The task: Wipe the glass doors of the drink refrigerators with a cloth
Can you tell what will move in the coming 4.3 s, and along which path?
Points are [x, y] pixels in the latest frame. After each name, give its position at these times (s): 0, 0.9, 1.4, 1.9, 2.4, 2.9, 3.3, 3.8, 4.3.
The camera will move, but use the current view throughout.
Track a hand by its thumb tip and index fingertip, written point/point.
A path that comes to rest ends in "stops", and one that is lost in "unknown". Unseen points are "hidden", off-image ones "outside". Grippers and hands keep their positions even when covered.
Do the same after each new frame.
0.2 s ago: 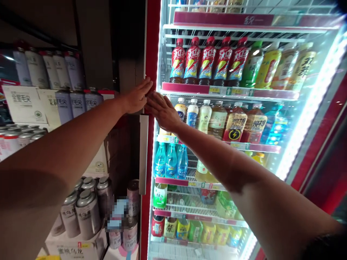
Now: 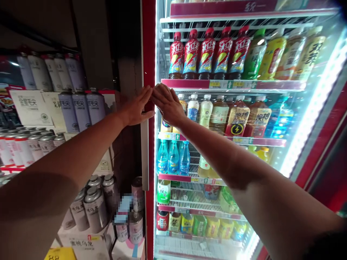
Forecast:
brown cleaning cloth: [162, 93] [168, 95] [185, 88] [206, 86] [215, 95] [219, 95] [225, 92] [235, 92] [251, 81]
left hand: [154, 112]/[152, 89] [158, 110]/[156, 84] [171, 113]/[169, 91] [170, 114]/[170, 94] [167, 114]/[171, 94] [167, 113]/[165, 94] [166, 113]/[163, 95] [167, 113]/[164, 95] [170, 109]/[167, 90]
right hand: [158, 109]/[145, 99] [171, 105]/[155, 95] [184, 104]/[172, 91] [200, 100]/[190, 88] [210, 103]/[199, 105] [214, 108]/[207, 95] [219, 104]/[215, 89] [226, 106]/[226, 90] [235, 98]/[237, 80]

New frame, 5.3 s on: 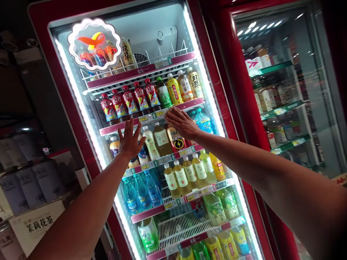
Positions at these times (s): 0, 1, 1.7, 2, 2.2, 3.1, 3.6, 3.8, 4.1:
brown cleaning cloth: [173, 115] [202, 102] [218, 103] [222, 104] [222, 101] [220, 107] [208, 115] [209, 109] [198, 119]
right hand: [174, 124]/[165, 115] [198, 114]/[193, 104] [213, 112]/[208, 102] [217, 114]/[213, 103] [218, 113]/[215, 102] [215, 119]/[212, 107] [207, 124]/[202, 114] [205, 119]/[200, 109] [197, 127]/[190, 118]

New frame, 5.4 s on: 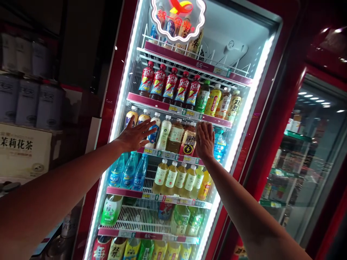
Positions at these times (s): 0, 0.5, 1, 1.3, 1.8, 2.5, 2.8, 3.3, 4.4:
brown cleaning cloth: [205, 130] [194, 128] [171, 127] [172, 119] [156, 118] [134, 117] [125, 115] [122, 110] [127, 127]
left hand: [148, 140]/[158, 130] [142, 138]/[151, 127] [130, 130]/[139, 121] [124, 125]/[133, 118] [110, 119]/[122, 108] [108, 119]/[122, 105] [115, 116]/[120, 101] [111, 112]/[112, 92] [107, 118]/[117, 107]
right hand: [195, 137]/[196, 125] [185, 134]/[186, 122] [166, 134]/[164, 121] [163, 128]/[162, 115] [148, 127]/[146, 114] [128, 127]/[122, 114] [120, 126]/[112, 113] [114, 121]/[104, 111] [129, 139]/[115, 128]

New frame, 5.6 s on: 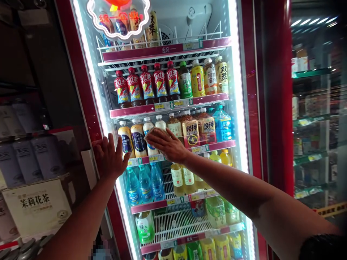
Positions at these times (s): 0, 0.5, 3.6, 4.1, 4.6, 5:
brown cleaning cloth: [155, 136] [181, 128] hidden [256, 131] [251, 125] [242, 129]
right hand: [159, 149]/[146, 141] [180, 143]/[171, 132] unknown

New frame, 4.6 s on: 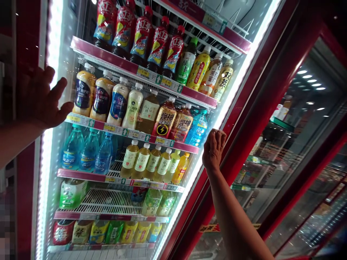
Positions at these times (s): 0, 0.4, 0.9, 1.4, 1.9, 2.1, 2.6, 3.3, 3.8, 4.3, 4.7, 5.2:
brown cleaning cloth: [219, 137] [210, 137] [196, 132] [172, 132] [156, 129] [159, 121] [131, 121] [106, 104] [72, 106] [53, 99] [39, 96] [45, 92]
left hand: [74, 103]/[65, 77] [73, 108]/[64, 80] [74, 114]/[68, 88] [77, 127]/[71, 93] [67, 119]/[71, 97] [68, 122]/[69, 99] [74, 130]/[67, 105] [69, 131]/[49, 102] [64, 134]/[57, 107] [21, 105]/[4, 67] [20, 112]/outside [18, 111]/outside
right hand: [204, 146]/[210, 134] [197, 146]/[201, 134] [185, 142]/[189, 130] [167, 138]/[168, 125] [151, 138]/[147, 126] [150, 133]/[148, 118] [130, 132]/[122, 116] [102, 120]/[87, 100] [76, 121]/[53, 101] [54, 116]/[23, 94] [30, 110]/outside [38, 114]/[9, 98]

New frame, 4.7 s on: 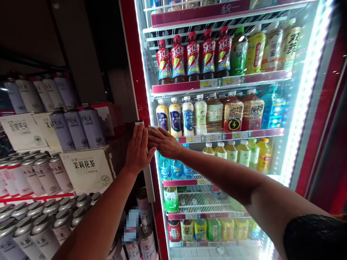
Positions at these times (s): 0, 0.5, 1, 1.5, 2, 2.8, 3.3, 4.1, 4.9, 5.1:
brown cleaning cloth: [154, 134] [155, 130] [161, 136] [167, 143] [184, 132] [218, 129] [239, 125] [278, 124] [311, 119] [316, 132]
left hand: [157, 147]/[147, 128] [155, 147]/[145, 129] [149, 149]/[149, 133] [154, 151]/[154, 134] [165, 152]/[165, 135] [180, 150]/[176, 135] [180, 150]/[176, 135] [179, 150]/[170, 136] [182, 151]/[176, 136] [181, 151]/[178, 136]
right hand: [152, 145]/[139, 139] [156, 146]/[143, 141] [167, 148]/[153, 142] [173, 153]/[160, 148] [186, 147]/[177, 139] [216, 143]/[212, 134] [233, 141]/[234, 131] [266, 140]/[269, 130] [293, 135]/[300, 123] [300, 142]/[309, 130]

